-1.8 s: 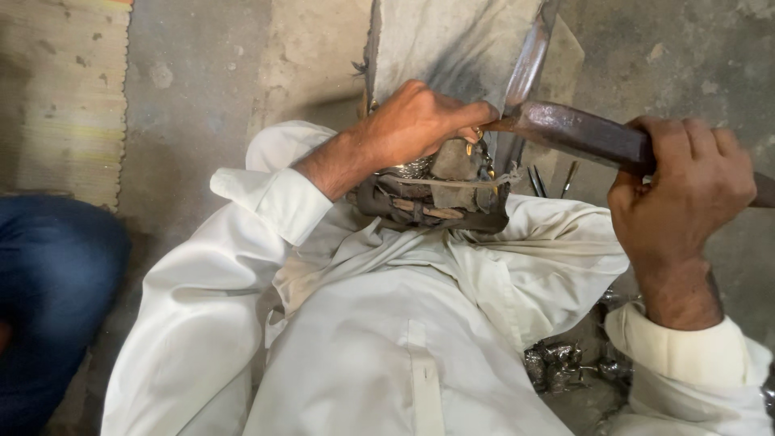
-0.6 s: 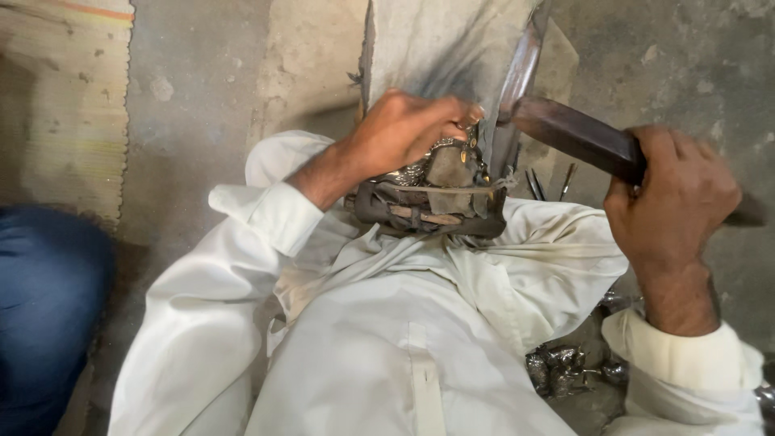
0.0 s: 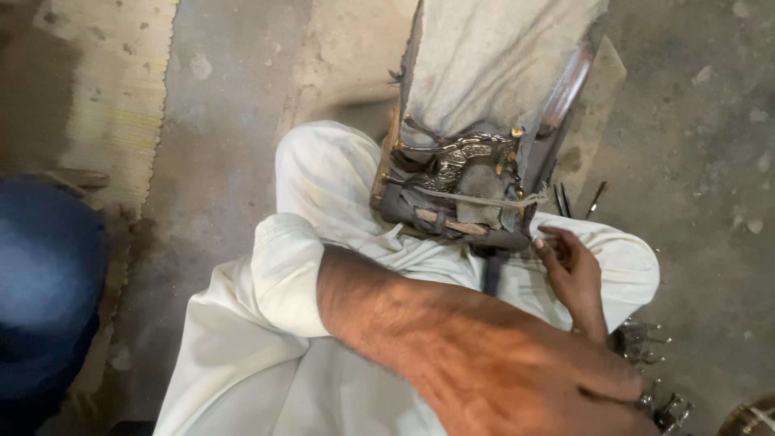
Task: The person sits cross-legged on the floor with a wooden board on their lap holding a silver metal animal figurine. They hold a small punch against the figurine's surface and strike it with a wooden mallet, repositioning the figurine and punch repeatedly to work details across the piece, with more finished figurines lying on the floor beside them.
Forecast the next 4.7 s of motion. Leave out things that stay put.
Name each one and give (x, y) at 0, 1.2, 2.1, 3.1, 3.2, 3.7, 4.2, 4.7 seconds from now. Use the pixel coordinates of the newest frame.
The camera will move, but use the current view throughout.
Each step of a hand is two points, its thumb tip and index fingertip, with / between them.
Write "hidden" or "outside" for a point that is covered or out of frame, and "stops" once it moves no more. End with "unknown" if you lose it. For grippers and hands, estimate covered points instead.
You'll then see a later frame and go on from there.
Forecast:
small wooden-handled punch: hidden hidden hidden (365, 168) (365, 172) (381, 207) (400, 250) (415, 252)
silver deer figurine: (463, 153) (463, 153) (462, 154) (456, 164) (465, 166) (485, 132) (470, 140) (464, 150)
gray cord strap: (466, 199) (443, 196) (416, 196) (430, 198) (431, 200) (447, 200) (453, 228) (455, 233)
left hand: (593, 399)/(594, 416) (380, 37)/(360, 34) (377, 72)/(374, 62) (363, 173)/(362, 165) (358, 177)/(366, 163) (388, 198)/(392, 190) (414, 240)/(411, 232) (417, 254)/(417, 237)
right hand: (537, 246)/(541, 233) (497, 180)/(508, 167) (500, 181)/(507, 168) (491, 169)/(501, 176) (506, 170)/(504, 174) (536, 160)/(509, 171) (502, 180)/(489, 204) (485, 258)/(481, 267)

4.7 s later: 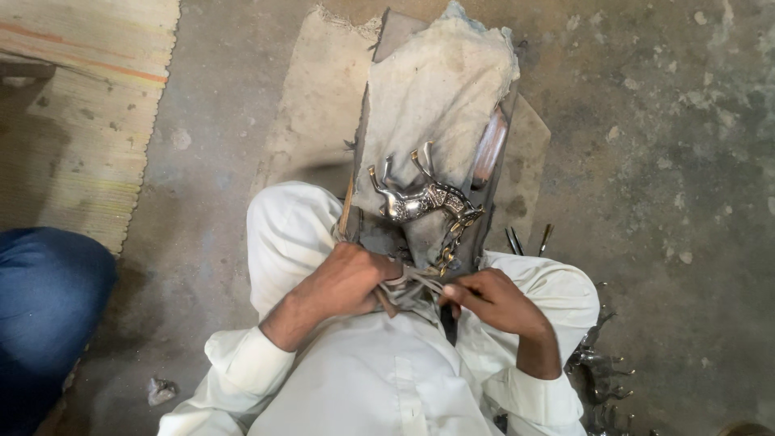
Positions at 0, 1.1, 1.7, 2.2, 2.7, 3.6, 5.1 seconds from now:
small wooden-handled punch: (383, 298) (372, 218) (334, 246) hidden hidden hidden hidden
gray cord strap: (421, 279) (424, 230) (386, 240) (428, 194) (413, 206) stops
off-white cloth rag: (434, 107) (434, 107) (423, 135) (425, 121) stops
left hand: (385, 299)/(384, 283) (386, 217)/(363, 199) (345, 243)/(348, 223) (352, 174)/(359, 172) (347, 191)/(346, 187) (386, 157)/(384, 145) (356, 149)/(358, 146)
right hand: (450, 300)/(449, 309) (467, 225)/(452, 230) (442, 243)/(451, 239) (482, 203)/(486, 203) (480, 209)/(471, 226) (451, 230)/(463, 211) (454, 228)/(466, 208)

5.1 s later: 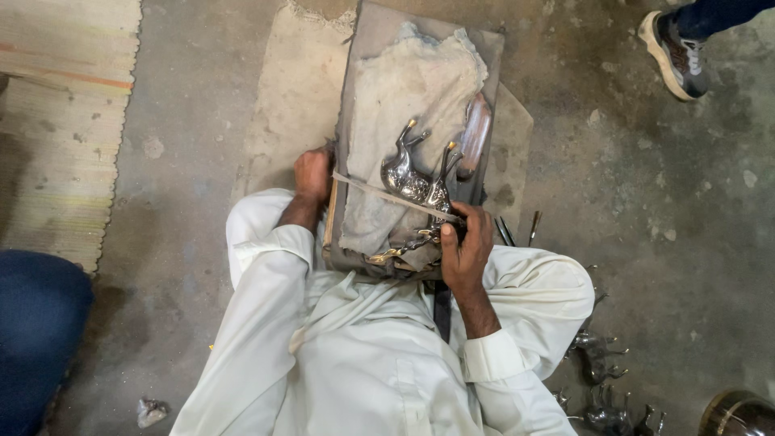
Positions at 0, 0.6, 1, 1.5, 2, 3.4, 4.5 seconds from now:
dark wooden mallet stick: (442, 310) (442, 310) (442, 304) (496, 265) (525, 200) (543, 156) (545, 174)
small wooden-handled punch: hidden hidden (282, 147) (399, 134) (451, 143) (451, 155) (453, 167)
gray cord strap: (400, 201) (401, 201) (436, 211) stops
left hand: (338, 148)/(340, 144) (330, 152)/(331, 130) (293, 149)/(288, 135) (405, 172)/(405, 146) (439, 173)/(442, 143) (442, 181)/(442, 156) (447, 192)/(447, 164)
right hand: (444, 221)/(454, 201) (493, 210)/(497, 198) (429, 284)/(449, 268) (485, 256)/(475, 248) (499, 221)/(504, 204) (527, 169)/(543, 158) (531, 194)/(544, 182)

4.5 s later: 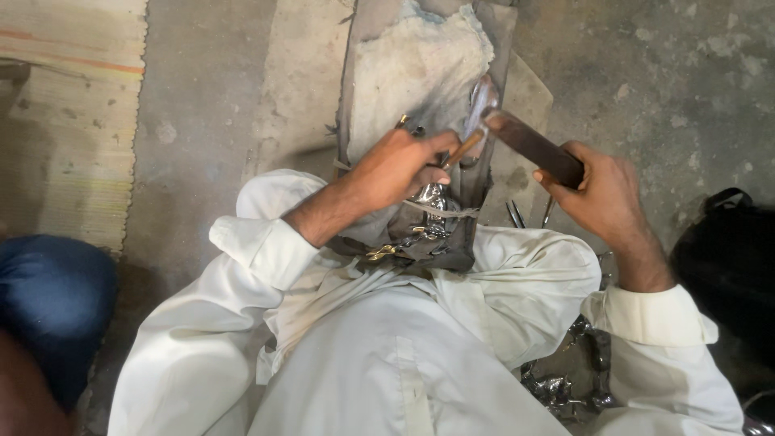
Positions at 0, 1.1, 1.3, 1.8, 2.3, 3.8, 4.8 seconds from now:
dark wooden mallet stick: (555, 161) (588, 143) (602, 139) (575, 163) (558, 181) (606, 198) (608, 207)
small wooden-handled punch: (459, 153) (467, 154) (464, 152) (464, 170) (466, 167) (463, 184) (469, 185)
left hand: (452, 178)/(453, 149) (452, 180)/(457, 152) (447, 181)/(457, 152) (447, 190)/(465, 157) (447, 187)/(462, 156) (432, 189)/(457, 177) (430, 187)/(461, 174)
right hand: (544, 179)/(558, 166) (559, 172)/(569, 167) (559, 169)/(575, 160) (542, 173)/(561, 169) (553, 189)/(566, 184) (559, 205)/(572, 204) (551, 213)/(568, 212)

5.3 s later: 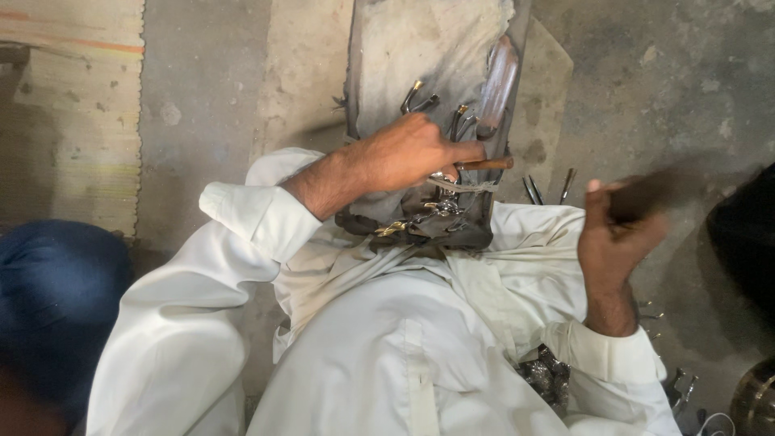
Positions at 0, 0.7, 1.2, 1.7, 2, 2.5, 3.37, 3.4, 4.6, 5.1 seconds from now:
dark wooden mallet stick: (642, 197) (525, 195) (566, 158) (593, 137) (593, 131) (586, 130) (606, 129) (635, 120) (616, 146) (620, 147)
small wooden-handled punch: (482, 165) (394, 126) (420, 136) (427, 147) (423, 147) (441, 148) (455, 142) (457, 142) (461, 146) (467, 150)
left hand: (447, 167)/(475, 154) (412, 151)/(403, 126) (428, 155)/(422, 134) (418, 155)/(418, 148) (418, 155)/(425, 146) (419, 153)/(432, 139) (426, 151)/(446, 132) (425, 152)/(446, 132) (425, 155)/(455, 137) (418, 158)/(458, 138)
right hand: (584, 197)/(592, 189) (501, 218)/(508, 206) (558, 164)/(572, 151) (594, 141)/(583, 129) (602, 139)/(584, 119) (601, 143)/(585, 121) (611, 134)/(609, 121) (611, 135)/(608, 121) (625, 153)/(615, 133) (629, 160)/(625, 141)

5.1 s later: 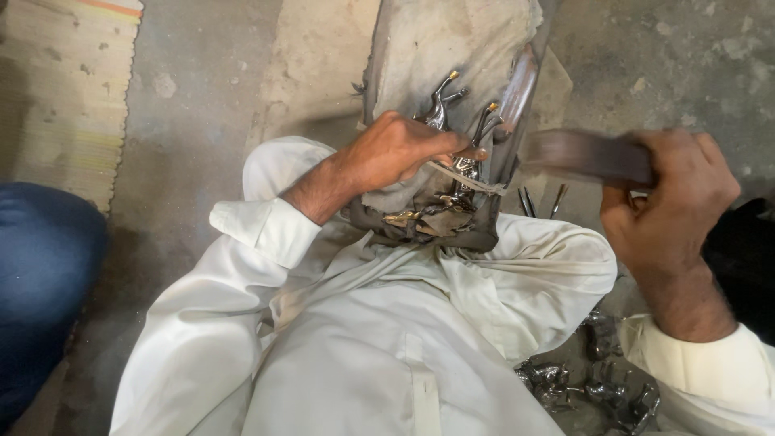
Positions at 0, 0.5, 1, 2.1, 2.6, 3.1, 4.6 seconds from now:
dark wooden mallet stick: (624, 162) (599, 167) (611, 155) (601, 69) (607, 86) (611, 106) (613, 157)
small wooden-handled punch: (472, 154) (432, 120) (444, 140) (424, 117) (424, 124) (386, 98) (479, 141)
left hand: (421, 157)/(466, 140) (439, 139)/(440, 122) (419, 149)/(443, 127) (435, 142)/(424, 115) (437, 141)/(428, 112) (415, 124)/(402, 103) (439, 148)/(466, 135)
right hand: (630, 176)/(629, 157) (593, 182)/(603, 158) (603, 159)/(602, 137) (598, 93)/(584, 56) (600, 87)/(587, 64) (596, 125)/(598, 96) (595, 174)/(606, 157)

